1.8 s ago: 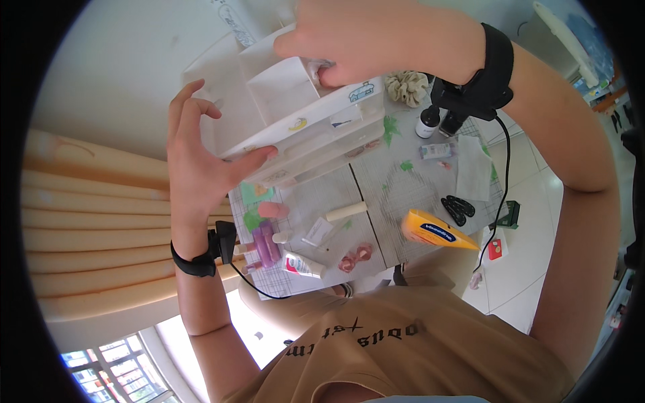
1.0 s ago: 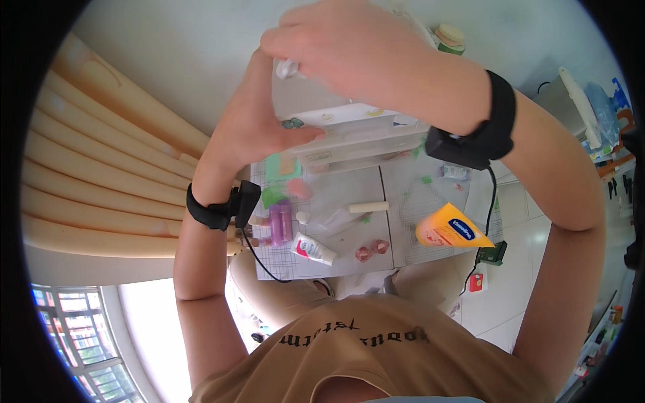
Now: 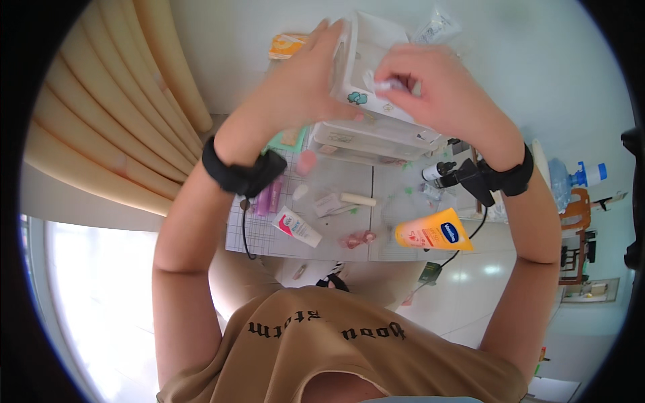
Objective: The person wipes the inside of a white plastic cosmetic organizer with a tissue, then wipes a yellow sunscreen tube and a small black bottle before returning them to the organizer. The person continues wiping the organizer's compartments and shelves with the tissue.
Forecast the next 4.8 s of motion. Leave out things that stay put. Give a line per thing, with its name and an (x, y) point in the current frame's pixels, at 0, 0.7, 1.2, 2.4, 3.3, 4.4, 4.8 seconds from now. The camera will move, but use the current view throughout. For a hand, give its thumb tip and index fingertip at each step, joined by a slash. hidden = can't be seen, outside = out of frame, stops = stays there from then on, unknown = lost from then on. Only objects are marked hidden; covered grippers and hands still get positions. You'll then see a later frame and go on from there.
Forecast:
white tissue: (383, 86) (351, 88) (370, 5) (348, 47) (333, 61) (332, 73) (311, 34)
white plastic cosmetic organizer: (381, 101) (372, 103) (366, 90) (373, 101) stops
left hand: (354, 104)/(344, 20) (341, 133)/(333, 93) (347, 146)/(336, 95) (351, 161)/(336, 108) (344, 148)/(331, 106) (337, 139)/(336, 122) (339, 140)/(337, 125)
right hand: (388, 87)/(385, 82) (353, 89)/(355, 81) (363, 9)/(371, 6) (347, 41)/(352, 39) (331, 62)/(339, 58) (328, 71)/(335, 68) (311, 33)/(312, 30)

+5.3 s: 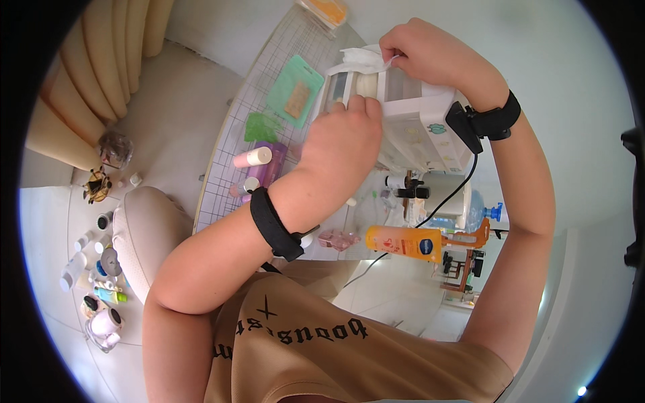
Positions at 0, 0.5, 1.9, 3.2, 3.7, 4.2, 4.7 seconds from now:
white tissue: (365, 60) (382, 37) (374, 99) (352, 105) (344, 73) (338, 85) (322, 110)
white plastic cosmetic organizer: (400, 116) (400, 110) (448, 155) (396, 112) stops
left hand: (352, 133)/(359, 119) (353, 131)/(359, 117) (401, 48)/(391, 49) (333, 108)/(343, 110) (331, 69)/(343, 72) (327, 75)/(341, 82) (335, 105)/(340, 111)
right hand: (395, 59)/(392, 56) (408, 29)/(408, 25) (473, 80)/(474, 42) (409, 130)/(453, 75) (407, 135)/(451, 76) (407, 138)/(444, 78) (406, 139)/(443, 80)

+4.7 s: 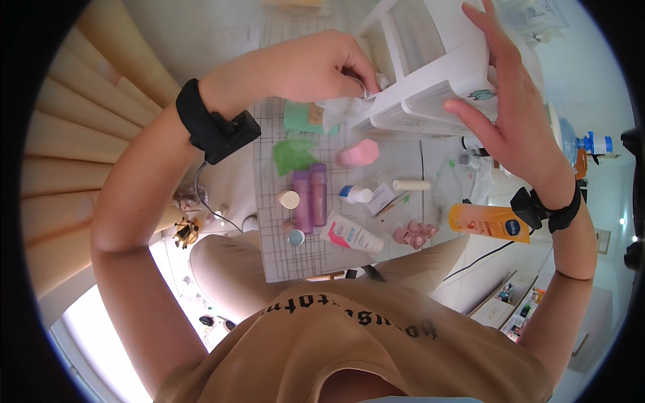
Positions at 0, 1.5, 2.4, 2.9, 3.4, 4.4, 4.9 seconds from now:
white tissue: (348, 103) (330, 91) (331, 125) (332, 122) (308, 67) (459, 283) (461, 279)
white plastic cosmetic organizer: (431, 73) (429, 78) (430, 77) (431, 77) (447, 77) stops
left hand: (358, 93)/(370, 95) (331, 72)/(342, 71) (334, 106)/(351, 106) (334, 108)/(340, 112) (265, 30)/(338, 13) (423, 258)/(429, 260) (401, 248)/(418, 234)
right hand: (456, 108)/(465, 13) (455, 106)/(462, 16) (453, 105)/(464, 19) (455, 110)/(459, 23) (446, 103)/(445, 15) (478, 297)/(484, 262) (481, 294)/(489, 288)

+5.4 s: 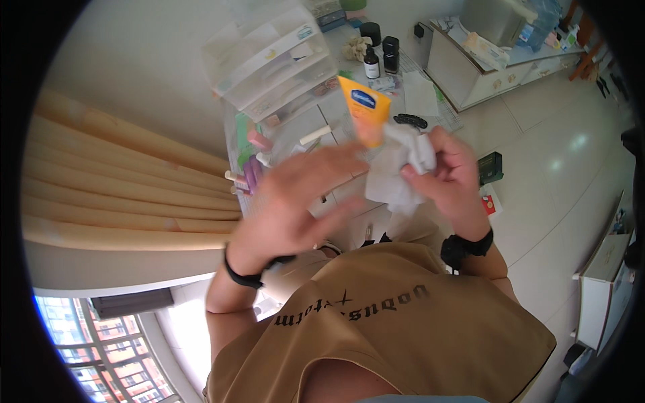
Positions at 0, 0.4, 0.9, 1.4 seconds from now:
white tissue: (400, 166) (509, 66) (447, 22) (425, 19)
white plastic cosmetic organizer: (272, 62) (272, 62) (282, 62) (287, 62)
left hand: (355, 202)/(358, 175) (303, 31)/(284, 20) (298, 28)/(281, 36) (303, 41)/(289, 44)
right hand: (403, 170)/(416, 159) (526, 63)/(528, 46) (446, 13)/(452, 4) (417, 8)/outside

